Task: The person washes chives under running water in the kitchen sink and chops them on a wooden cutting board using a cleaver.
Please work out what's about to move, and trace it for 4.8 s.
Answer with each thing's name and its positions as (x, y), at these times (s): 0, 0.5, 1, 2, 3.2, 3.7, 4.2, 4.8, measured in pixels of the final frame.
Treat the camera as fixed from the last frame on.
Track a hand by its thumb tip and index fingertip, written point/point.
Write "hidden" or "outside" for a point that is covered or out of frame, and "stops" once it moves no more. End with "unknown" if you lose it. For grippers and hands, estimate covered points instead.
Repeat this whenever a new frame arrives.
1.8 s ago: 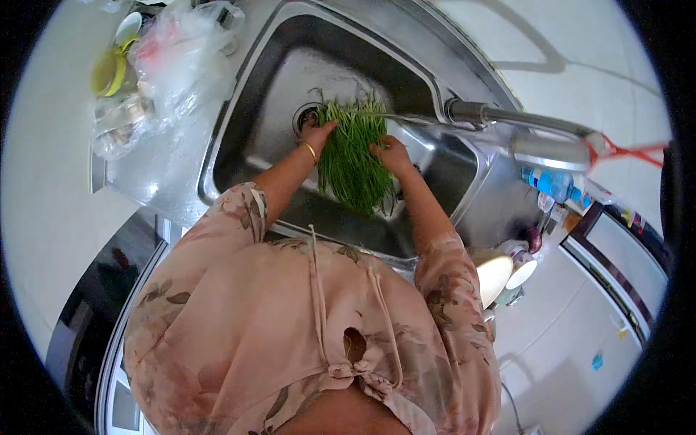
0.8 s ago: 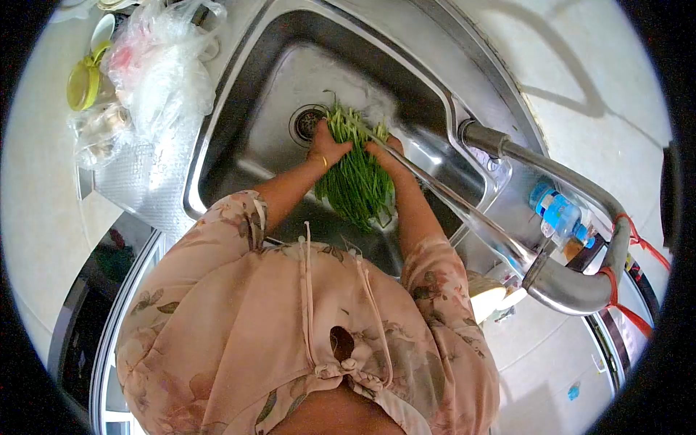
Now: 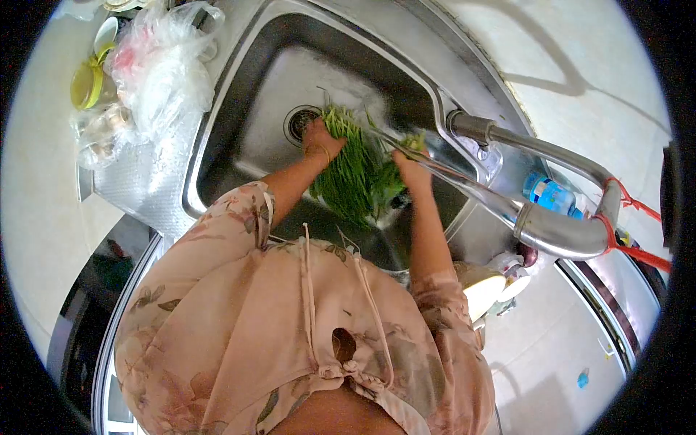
bunch of green chives: (359, 166) (381, 192) (345, 191) (327, 192) stops
left hand: (343, 141)/(319, 118) (375, 154)/(379, 118) (373, 189)/(383, 172) (357, 174)/(374, 147) (350, 152)/(362, 140) (351, 164)/(375, 149) (357, 149)/(369, 137) (354, 145)/(362, 136)
right hand: (398, 151)/(402, 144) (394, 168)/(390, 152) (386, 126)/(418, 86) (474, 147)/(493, 149) (400, 144)/(404, 139) (372, 149)/(374, 139) (400, 147)/(396, 145) (410, 155)/(404, 154)

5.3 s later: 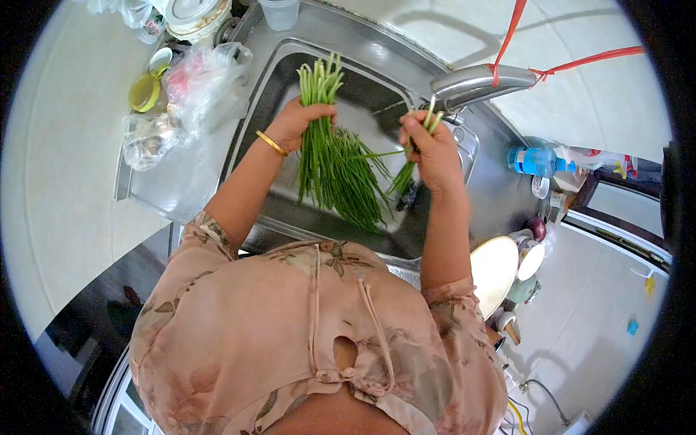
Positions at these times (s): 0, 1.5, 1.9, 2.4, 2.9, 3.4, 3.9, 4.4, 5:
bunch of green chives: (320, 136) (339, 146) (343, 149) (343, 148) (345, 147) (347, 146) (347, 146) (344, 147) (343, 152)
left hand: (335, 108)/(337, 107) (361, 115)/(362, 113) (364, 122)/(367, 121) (366, 125)/(367, 120) (363, 117)/(371, 116) (362, 114)/(369, 111) (357, 115)/(363, 114) (357, 124)/(357, 119) (361, 135)/(361, 125)
right hand: (411, 120)/(406, 121) (372, 127)/(371, 129) (376, 104)/(376, 107) (371, 103)/(373, 104) (381, 99)/(383, 102) (386, 96)/(389, 98) (382, 97)/(380, 98) (392, 92)/(391, 94) (379, 95)/(377, 93)

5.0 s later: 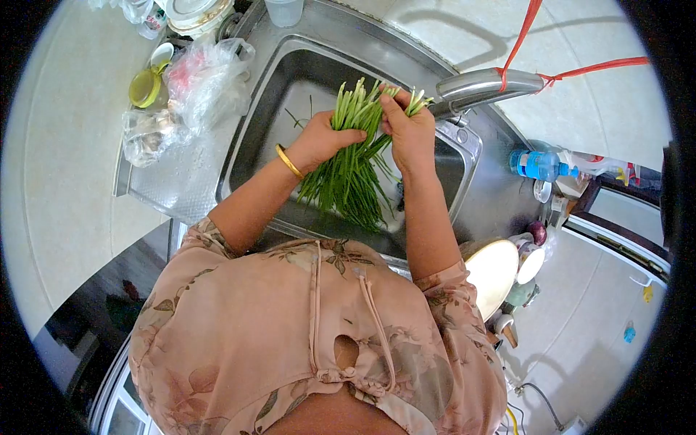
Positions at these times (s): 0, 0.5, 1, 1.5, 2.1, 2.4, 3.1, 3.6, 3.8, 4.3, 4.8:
left hand: (364, 136)/(364, 125) (365, 130)/(368, 120) (354, 115)/(358, 118) (365, 128)/(369, 120) (366, 125)/(369, 121) (365, 130)/(374, 122) (361, 125)/(363, 123) (361, 127)/(363, 125) (361, 126)/(364, 126) (361, 125)/(365, 119) (355, 128)/(365, 128)
right hand: (384, 95)/(381, 93) (391, 92)/(386, 97) (433, 101)/(431, 103) (374, 109)/(373, 110) (372, 115)/(373, 119) (371, 117)/(370, 119) (374, 113)/(376, 114) (382, 107)/(380, 109) (383, 106)/(382, 107) (370, 115)/(370, 115) (380, 114)/(377, 116)

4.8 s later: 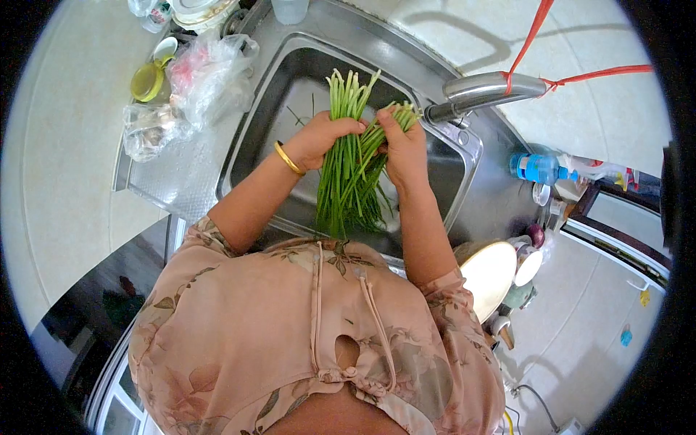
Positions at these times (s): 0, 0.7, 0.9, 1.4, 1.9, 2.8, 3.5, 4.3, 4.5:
bunch of green chives: (347, 151) (345, 155) (344, 152) (326, 144) (342, 151) (342, 150) (336, 151) (346, 152) (345, 151)
left hand: (359, 127)/(369, 127) (362, 135)/(366, 135) (358, 124)/(365, 127) (334, 107)/(336, 111) (358, 127)/(364, 127) (357, 116)/(361, 117) (359, 128)/(361, 129) (364, 121)/(370, 121) (359, 121)/(364, 120)
right hand: (385, 113)/(382, 116) (372, 104)/(374, 107) (387, 103)/(383, 107) (477, 118)/(472, 120) (367, 109)/(367, 109) (391, 102)/(387, 100) (437, 108)/(434, 106) (368, 122)/(367, 119) (385, 117)/(378, 122)

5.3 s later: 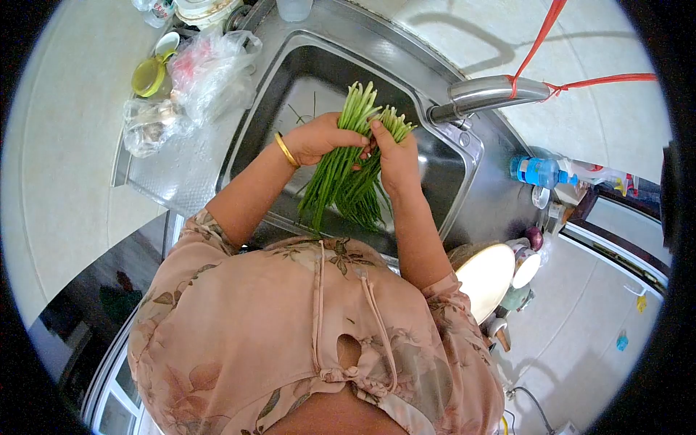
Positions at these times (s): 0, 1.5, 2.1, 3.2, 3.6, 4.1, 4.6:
left hand: (367, 139)/(372, 137) (348, 105)/(352, 111) (349, 114)/(351, 119) (361, 131)/(360, 129) (357, 127)/(359, 129) (345, 112)/(363, 113) (351, 114)/(368, 110)
right hand: (373, 124)/(370, 125) (398, 114)/(391, 116) (385, 117)/(381, 112) (367, 121)/(366, 122) (375, 118)/(373, 120) (359, 129)/(358, 123) (366, 123)/(363, 116)

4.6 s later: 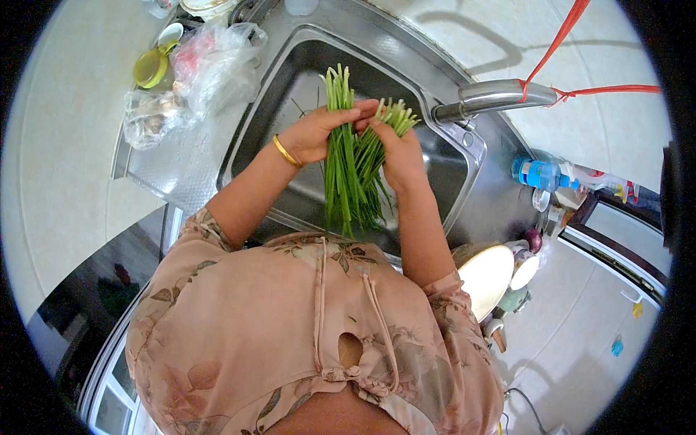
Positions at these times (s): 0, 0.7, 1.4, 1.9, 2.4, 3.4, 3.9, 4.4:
left hand: (358, 111)/(375, 107) (371, 110)/(388, 104) (376, 134)/(392, 124) (349, 118)/(381, 81) (356, 124)/(388, 95) (365, 132)/(389, 115) (370, 133)/(386, 103) (375, 120)/(390, 104)
right hand: (373, 121)/(369, 113) (371, 132)/(367, 122) (351, 154)/(348, 144) (389, 116)/(393, 114) (376, 110)/(377, 110) (390, 103)/(387, 107) (387, 114)/(387, 112) (384, 113)/(380, 108)

